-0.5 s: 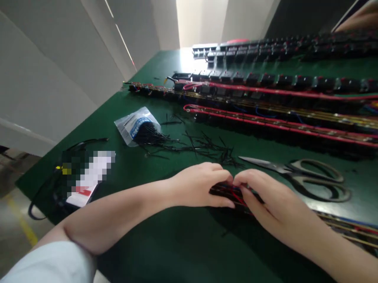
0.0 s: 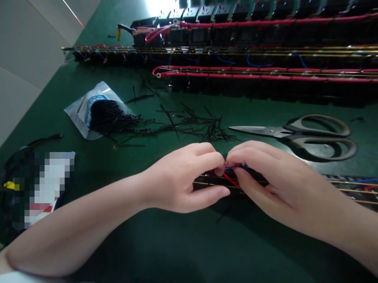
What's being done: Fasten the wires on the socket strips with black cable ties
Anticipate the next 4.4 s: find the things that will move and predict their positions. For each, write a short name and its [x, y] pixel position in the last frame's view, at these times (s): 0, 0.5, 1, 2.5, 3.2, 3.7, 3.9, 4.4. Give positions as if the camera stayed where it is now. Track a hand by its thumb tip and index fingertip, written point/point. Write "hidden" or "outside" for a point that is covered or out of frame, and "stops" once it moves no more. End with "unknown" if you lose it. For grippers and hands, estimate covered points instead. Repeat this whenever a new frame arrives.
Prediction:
black cable tie: hidden hidden [222, 171] [223, 168] [221, 166] stops
left hand: [223, 189]/[218, 180] [211, 182]/[218, 183] [220, 171]/[218, 175] [217, 167]/[220, 170] [206, 162]/[218, 170] [217, 165]/[217, 171] [214, 164]/[218, 170] [216, 162]/[216, 168]
right hand: [236, 167]/[225, 173] [233, 170]/[227, 178] [233, 172]/[225, 178] [233, 173]/[224, 180] [230, 175]/[219, 179] stops

